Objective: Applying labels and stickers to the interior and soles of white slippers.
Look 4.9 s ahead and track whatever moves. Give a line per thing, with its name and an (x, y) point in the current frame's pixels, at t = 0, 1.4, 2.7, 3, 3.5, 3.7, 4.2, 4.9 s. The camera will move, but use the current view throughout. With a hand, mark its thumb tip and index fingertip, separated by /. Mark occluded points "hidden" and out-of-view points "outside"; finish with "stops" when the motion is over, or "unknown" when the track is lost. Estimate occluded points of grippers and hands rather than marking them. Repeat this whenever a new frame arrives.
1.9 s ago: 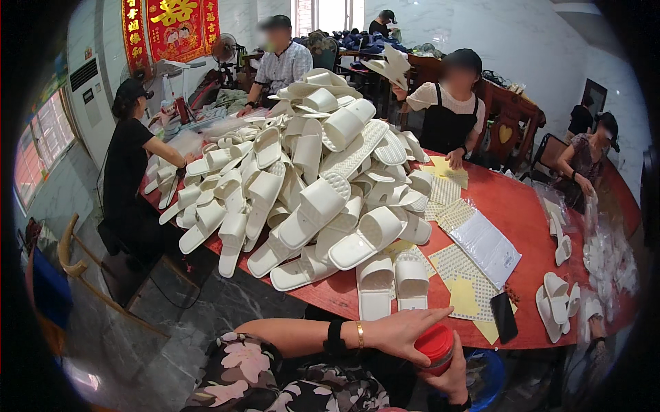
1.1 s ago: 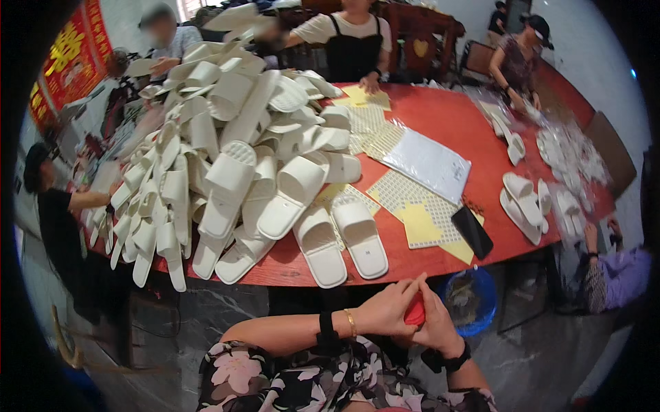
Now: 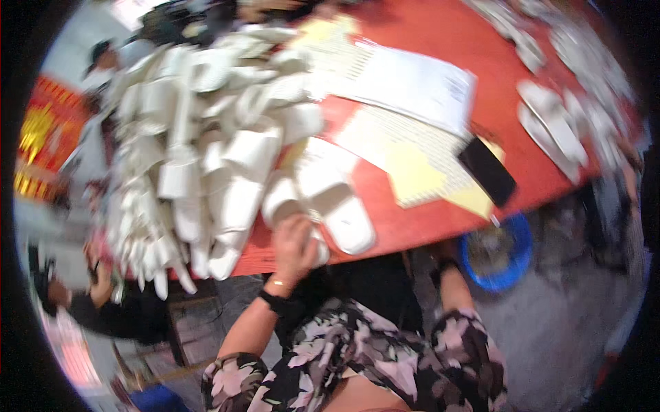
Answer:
left hand: (313, 241)/(309, 222) (324, 238)/(319, 219) (335, 240)/(329, 221) (332, 236)/(326, 217) (321, 237)/(311, 218) (324, 244)/(313, 225) (346, 241)/(341, 218) (355, 248)/(344, 216)
right hand: (413, 220)/(422, 201) (484, 229)/(486, 226) (366, 223)/(360, 214) outside/(240, 407) (383, 217)/(386, 212) (378, 231)/(387, 215) (362, 230)/(364, 217) (365, 228)/(366, 216)

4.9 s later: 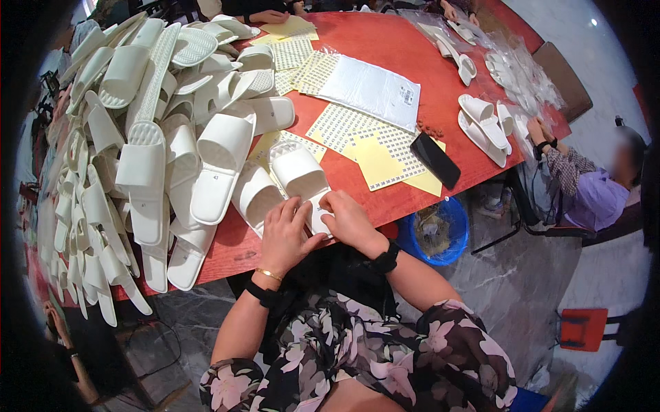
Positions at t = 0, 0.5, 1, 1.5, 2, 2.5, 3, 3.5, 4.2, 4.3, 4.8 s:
left hand: (321, 235)/(307, 205) (325, 235)/(307, 202) (327, 235)/(310, 202) (331, 233)/(314, 201) (324, 234)/(308, 202) (323, 235)/(307, 202) (324, 233)/(309, 200) (325, 232)/(308, 200) (325, 232)/(308, 199) (325, 232)/(309, 198) (309, 227)/(297, 208)
right hand: (325, 215)/(325, 204) (350, 166)/(350, 159) (332, 151)/(331, 149) (334, 149)/(336, 146) (328, 153)/(326, 144) (336, 182)/(336, 183) (326, 203)/(329, 202) (327, 203)/(329, 201) (326, 201)/(327, 186) (325, 198)/(327, 180) (338, 193)/(338, 187)

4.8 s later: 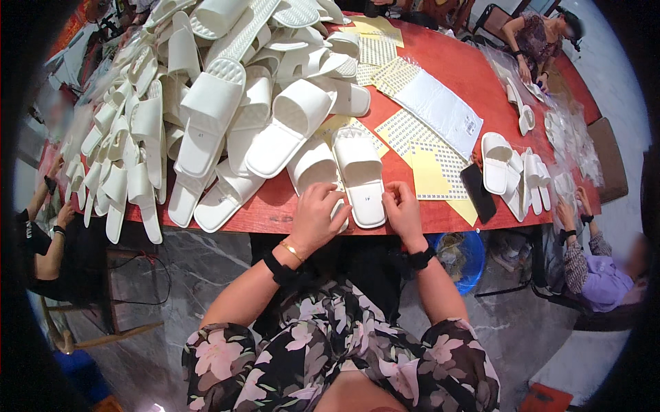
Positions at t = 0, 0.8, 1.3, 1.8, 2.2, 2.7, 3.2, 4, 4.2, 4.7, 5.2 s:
white slipper with size sticker: (361, 177) (373, 199) (369, 217) (359, 174) (358, 173) (358, 173) (367, 166) (360, 175) stops
white slipper: (318, 180) (323, 180) (328, 194) (318, 174) stops
left hand: (351, 214)/(346, 193) (380, 223)/(356, 192) (366, 233)/(352, 207) (354, 198)/(343, 167) (350, 211)/(343, 181) stops
right hand: (385, 193)/(387, 188) (401, 190)/(398, 186) (400, 192)/(396, 187) (392, 193)/(395, 187) (368, 196)/(379, 180) (367, 202)/(382, 173) (369, 210)/(369, 184) (380, 207)/(389, 189) (383, 224)/(369, 214) (391, 348)/(322, 353) (341, 365)/(281, 364)

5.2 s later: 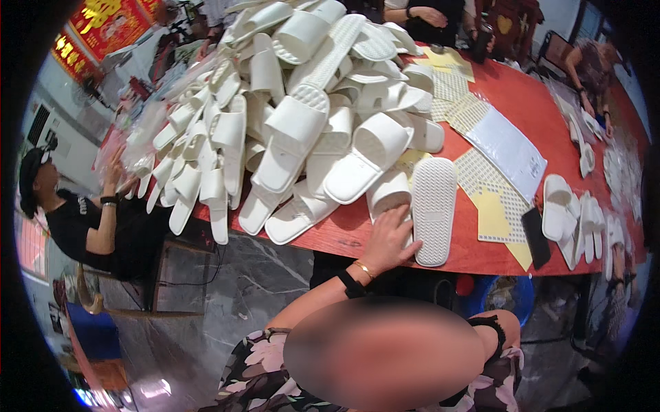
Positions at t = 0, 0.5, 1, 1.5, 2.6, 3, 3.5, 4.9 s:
right hand: (387, 374)/(331, 367) (375, 374)/(326, 375) (374, 388)/(325, 392) (372, 393)/(319, 394) (353, 389)/(315, 400) (353, 393)/(314, 402) (382, 381)/(333, 400) (539, 275)/(531, 277)

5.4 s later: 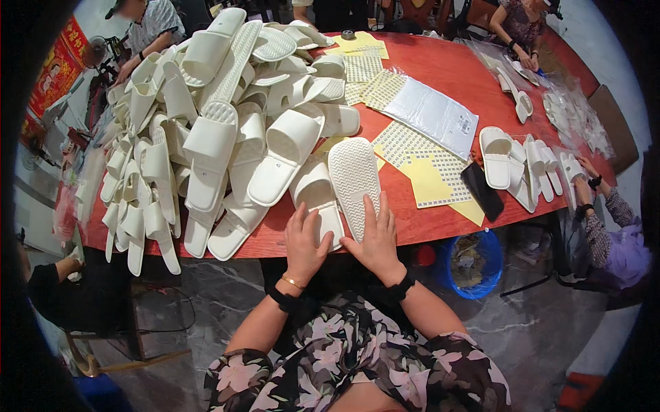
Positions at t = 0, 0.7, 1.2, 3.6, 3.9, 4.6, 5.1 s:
white slipper with size sticker: (357, 188) (383, 189) (368, 198) (341, 202) (345, 202) (356, 200) (349, 200)
white slipper: (318, 202) (318, 202) (322, 198) (281, 199) (282, 199) (293, 200) (289, 200)
left hand: (329, 234)/(315, 212) (315, 217)/(301, 201) (310, 212)/(303, 200) (297, 202)/(316, 196) (298, 197)/(316, 191) (304, 193)/(321, 182) (306, 199)/(323, 191)
right hand: (349, 237)/(373, 197) (402, 221)/(386, 199) (387, 219)/(384, 206) (382, 220)/(378, 218) stops

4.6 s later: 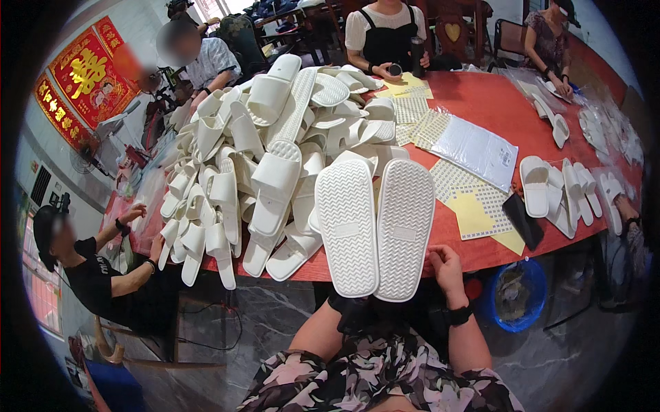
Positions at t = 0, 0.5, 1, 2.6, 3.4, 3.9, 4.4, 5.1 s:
white slipper with size sticker: (404, 230) (398, 230) (393, 232) (391, 230) (391, 232) (394, 233) (409, 232) (413, 232)
white slipper: (348, 228) (343, 228) (339, 230) (337, 228) (336, 230) (339, 230) (376, 231) (380, 235)
left hand: (358, 222)/(373, 214) (360, 228)/(375, 222) (363, 223)/(379, 219) (366, 220)/(382, 217) (366, 227)/(381, 223) (370, 228)/(385, 225) (388, 227)/(383, 228) (369, 256)/(365, 243)
right hand: (430, 252)/(427, 250) (430, 251)/(428, 248) (427, 253)/(425, 249) (425, 254)/(423, 251) (425, 254)/(422, 250) (426, 254)/(424, 251) (448, 245)/(444, 241) (428, 235)/(436, 224)

